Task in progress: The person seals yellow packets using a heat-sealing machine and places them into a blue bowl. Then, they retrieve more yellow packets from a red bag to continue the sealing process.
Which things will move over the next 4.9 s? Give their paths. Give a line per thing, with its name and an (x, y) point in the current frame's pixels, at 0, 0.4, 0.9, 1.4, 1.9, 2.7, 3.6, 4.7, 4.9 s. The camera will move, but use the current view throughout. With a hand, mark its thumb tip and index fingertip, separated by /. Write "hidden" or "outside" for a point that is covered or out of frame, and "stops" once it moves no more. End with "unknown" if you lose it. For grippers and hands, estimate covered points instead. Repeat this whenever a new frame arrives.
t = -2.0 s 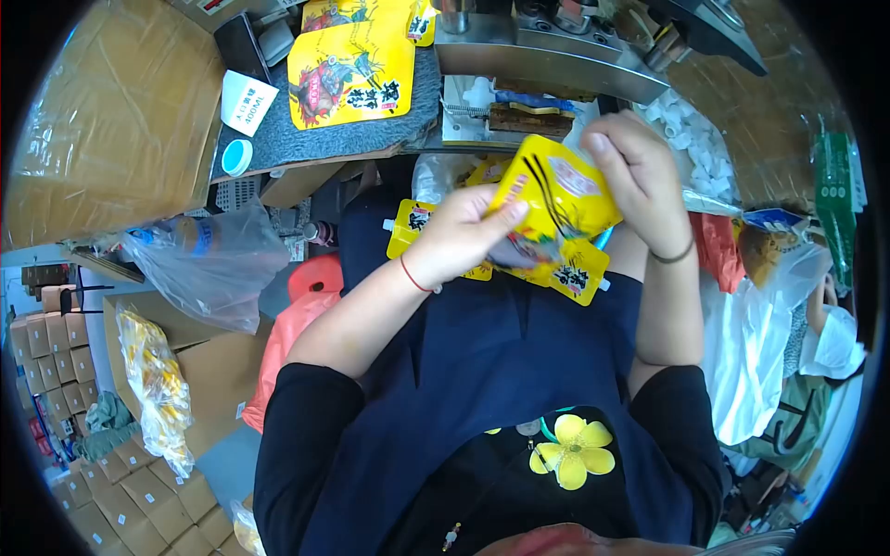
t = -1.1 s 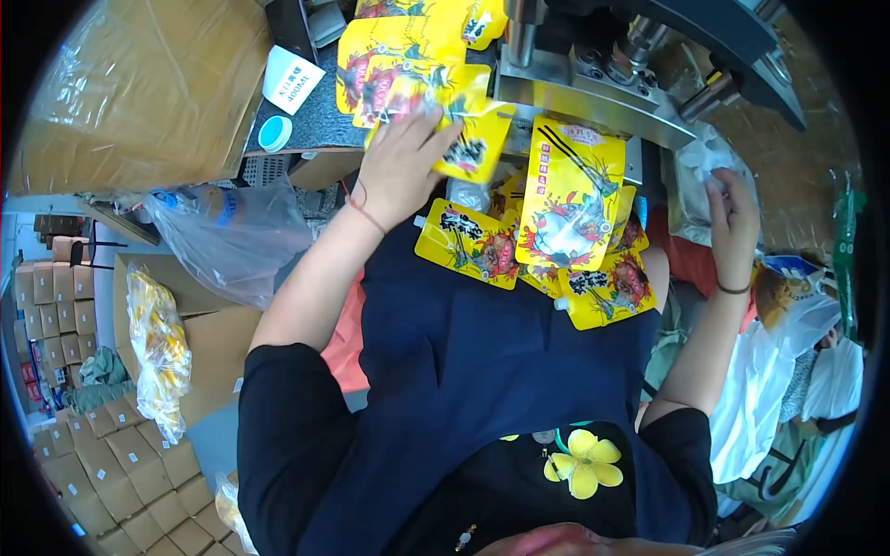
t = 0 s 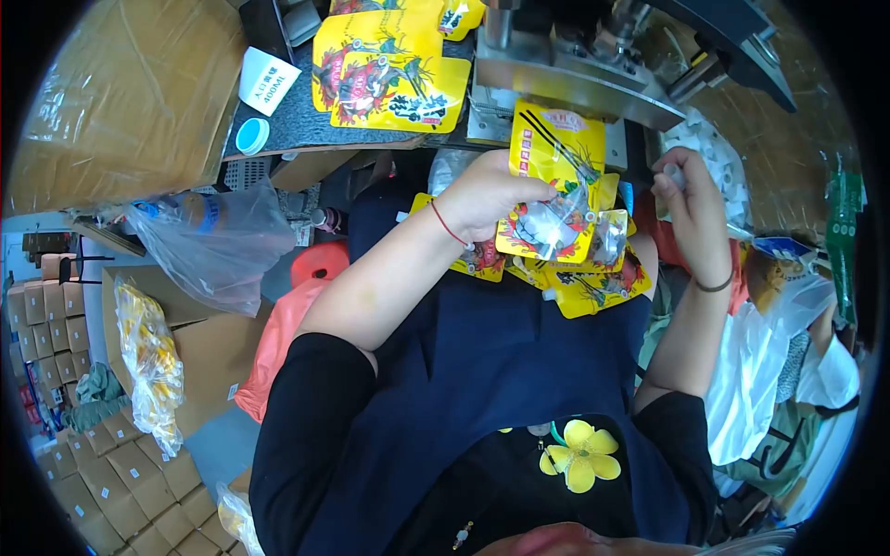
yellow printed pouch: (395, 92) (417, 131) (582, 213) (568, 220) (555, 182) hidden hidden hidden hidden
yellow printed pouch: hidden (379, 62) (379, 62) (379, 62) (378, 68) (586, 251) (554, 185) hidden hidden
yellow printed pouch: hidden hidden hidden hidden hidden (385, 67) (472, 143) (558, 187) (555, 183)
left hand: (557, 194)/(568, 176) (432, 151)/(428, 124) (553, 218)/(547, 216) (566, 234)/(574, 217) (412, 115)/(402, 70) (580, 268)/(589, 261) (447, 163)/(448, 145) (557, 200)/(564, 180) (540, 160)/(539, 141)
right hand: (661, 181)/(665, 167) (671, 187)/(676, 187) (623, 169)/(628, 172) (696, 169)/(702, 155) (694, 177)/(696, 162) (639, 179)/(623, 168) (630, 175)/(630, 163) (681, 171)/(682, 156) (680, 172)/(680, 157)

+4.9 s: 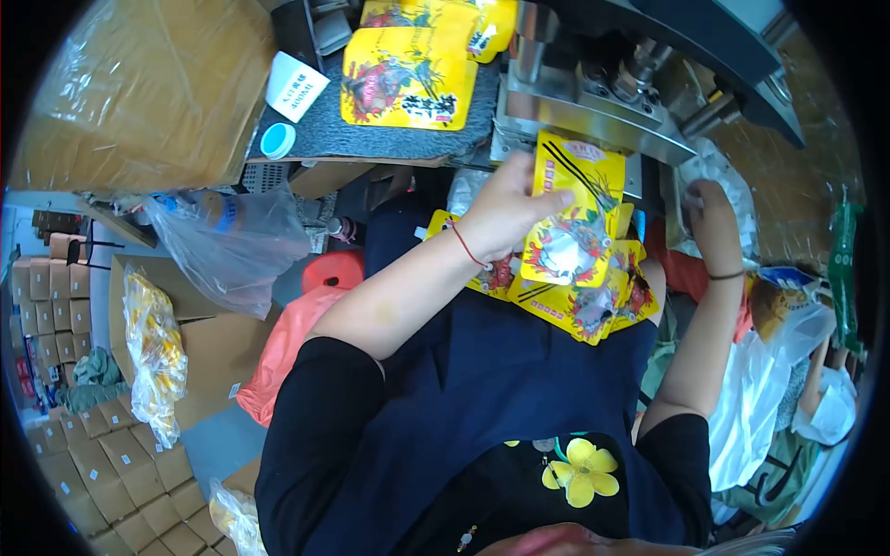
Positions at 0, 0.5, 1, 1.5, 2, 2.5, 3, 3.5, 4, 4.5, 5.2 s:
yellow printed pouch: (407, 78) (499, 162) (600, 279) (587, 204) (587, 204) hidden hidden hidden hidden hidden hidden
yellow printed pouch: hidden (406, 77) (406, 77) (406, 77) (546, 205) (584, 259) (572, 209) (572, 209) hidden hidden hidden
yellow printed pouch: hidden hidden hidden hidden (422, 100) (422, 100) (421, 106) (577, 229) (580, 245) (572, 218) (573, 214)
white plastic spout: hidden hidden hidden hidden hidden hidden hidden (639, 201) (616, 168) (596, 143) hidden
left hand: (560, 186)/(559, 168) (472, 176)/(472, 174) (595, 280)/(603, 274) (498, 119)/(471, 84) (511, 214)/(507, 200) (582, 272)/(590, 258) (451, 144)/(442, 95) (549, 241)/(539, 228) (579, 257)/(591, 242) (570, 234)/(581, 216) (443, 90)/(410, 49)
right hand: (691, 202)/(692, 188) (648, 205)/(644, 193) (643, 214)/(630, 198) (697, 219)/(700, 206) (622, 211)/(622, 199) (681, 194)/(679, 167) (700, 208)/(698, 189) (630, 209)/(633, 195) (704, 193)/(707, 176) (590, 275)/(604, 247) (661, 266)/(662, 255)

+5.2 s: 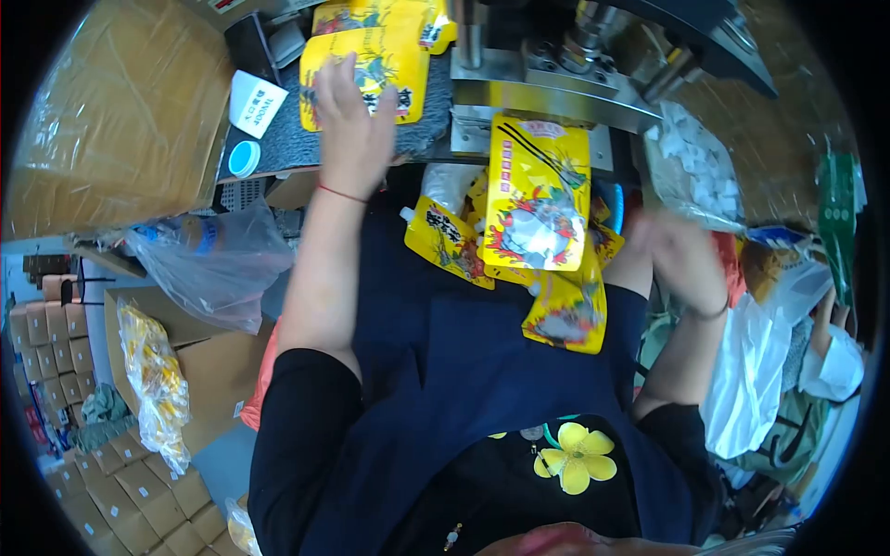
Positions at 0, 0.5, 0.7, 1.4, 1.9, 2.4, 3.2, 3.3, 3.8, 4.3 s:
yellow printed pouch: (364, 81) (489, 174) (544, 210) (537, 237) (534, 246) (558, 308) (589, 279) (574, 264) (540, 192) (540, 192)
yellow printed pouch: hidden (362, 81) (362, 81) (362, 81) (362, 81) (362, 81) (362, 81) (362, 81) (362, 81) (454, 172)
white plastic spout: hidden (637, 169) (586, 167) hidden hidden (596, 304) (633, 217) (603, 188) hidden hidden
left hand: (392, 88)/(352, 52) (462, 195)/(463, 185) (529, 218)/(526, 222) (503, 244)/(513, 232) (518, 249)/(527, 234) (538, 308)/(537, 304) (579, 294)/(589, 285) (564, 291)/(577, 268) (479, 141)/(464, 114) (444, 181)/(440, 181)
right hand: (638, 238)/(638, 226) (642, 172)/(640, 156) (592, 174)/(592, 157) (576, 287)/(577, 269) (574, 298)/(574, 280) (596, 308)/(593, 296) (646, 205)/(633, 200) (676, 169)/(669, 149) (662, 160)/(656, 135) (650, 171)/(662, 158)

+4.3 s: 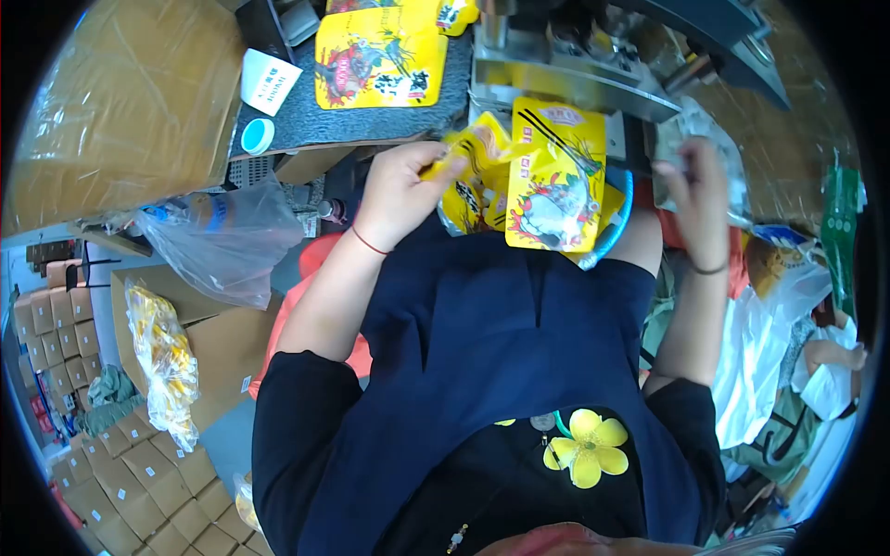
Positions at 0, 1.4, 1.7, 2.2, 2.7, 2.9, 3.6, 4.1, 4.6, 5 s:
yellow printed pouch: (473, 153) (578, 220) (556, 176) (553, 177) hidden hidden hidden hidden hidden hidden
yellow printed pouch: (380, 60) (380, 60) (380, 60) (447, 115) (575, 234) (569, 205) (553, 174) hidden hidden hidden
yellow printed pouch: hidden hidden hidden (381, 63) (381, 63) (381, 63) (404, 121) (569, 230) (552, 174) (552, 171)
yellow printed pouch: hidden hidden hidden hidden hidden hidden (394, 81) (394, 81) (394, 81) (407, 125)
left hand: (464, 163)/(459, 162) (574, 238)/(582, 223) (557, 162)/(559, 145) (429, 138)/(427, 120) (574, 225)/(581, 232) (565, 216)/(575, 199) (431, 142)/(430, 121) (576, 218)/(576, 218) (554, 160)/(557, 137) (424, 139)/(423, 117)
right hand: (663, 163)/(674, 152) (675, 143)/(674, 124) (678, 157)/(678, 145) (645, 162)/(647, 153) (612, 171)/(611, 169) (696, 158)/(707, 151) (651, 164)/(649, 148) (610, 173)/(601, 155) (677, 155)/(679, 133) (690, 165)/(692, 156)

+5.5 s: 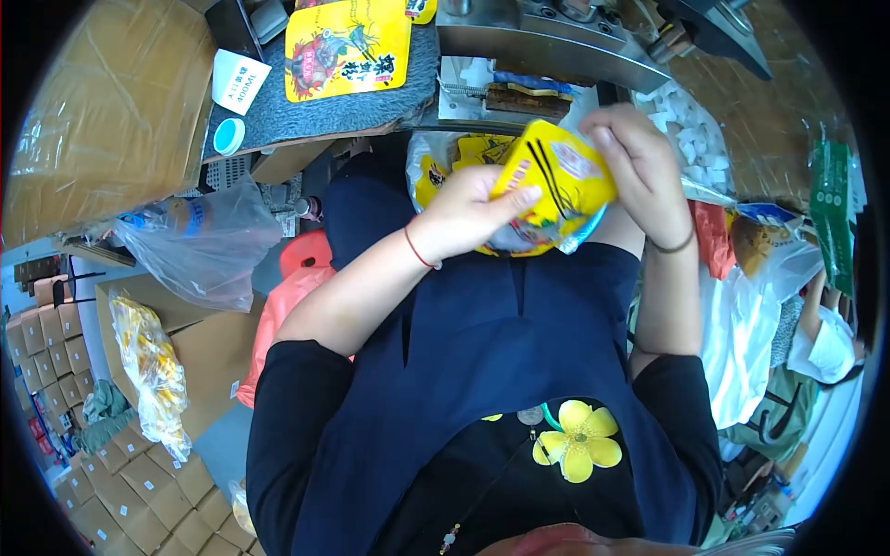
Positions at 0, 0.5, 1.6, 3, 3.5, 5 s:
yellow printed pouch: (547, 188) (530, 157) hidden hidden hidden hidden
yellow printed pouch: (348, 50) (348, 50) (554, 220) (524, 153) hidden hidden
yellow printed pouch: hidden hidden (366, 76) (440, 119) (563, 223) hidden
yellow printed pouch: hidden hidden hidden (345, 50) (345, 50) (471, 143)
left hand: (540, 195)/(545, 198) (527, 152)/(536, 139) (545, 212)/(548, 208) (417, 145)/(418, 130) (553, 226)/(559, 222) (445, 163)/(441, 156)
right hand: (595, 134)/(585, 120) (652, 135)/(648, 119) (591, 159)/(592, 155) (613, 151)/(607, 138) (606, 153)/(591, 138) (654, 144)/(656, 128)

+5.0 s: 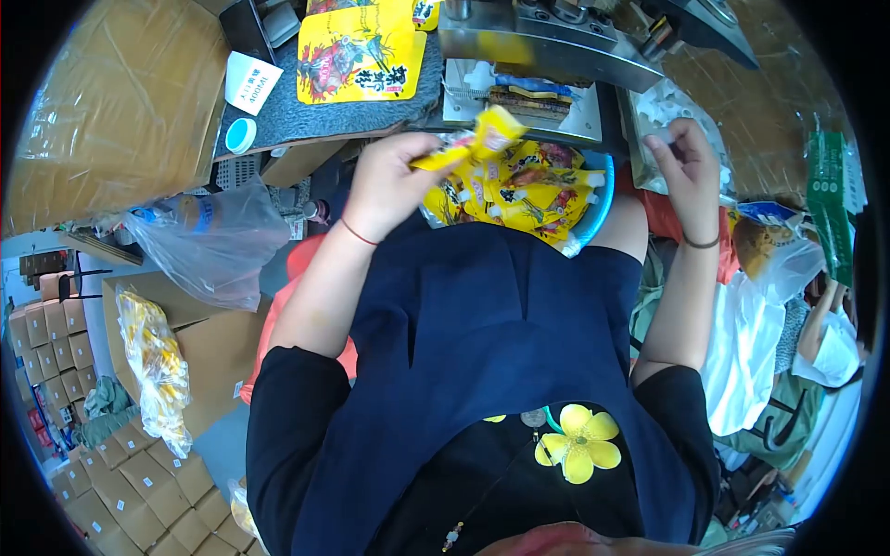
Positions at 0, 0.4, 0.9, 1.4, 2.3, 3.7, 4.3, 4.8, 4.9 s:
yellow printed pouch: (473, 142) (560, 230) (580, 224) (572, 227) (526, 155) hidden hidden hidden hidden
yellow printed pouch: (362, 56) (362, 56) (362, 56) (362, 56) (418, 101) (581, 223) (581, 230) (572, 226) (568, 222)
white plastic spout: (659, 139) (602, 166) (627, 169) (610, 164) hidden hidden hidden hidden hidden
white plastic spout: hidden hidden hidden hidden (666, 126) (623, 171) (627, 177) (615, 182) (606, 166)
left hand: (448, 162)/(444, 156) (548, 204)/(559, 211) (571, 223)/(581, 223) (566, 241)/(575, 236) (388, 133)/(396, 121) (562, 224)/(571, 226) (567, 237)/(576, 239) (566, 235)/(573, 237) (563, 236)/(571, 230)
right hand: (651, 143)/(652, 128) (608, 154)/(605, 158) (633, 160)/(633, 164) (645, 143)/(653, 120) (665, 132)/(667, 120) (631, 162)/(634, 167) (627, 174)/(634, 177) (618, 172)/(618, 167) (639, 140)/(643, 126)

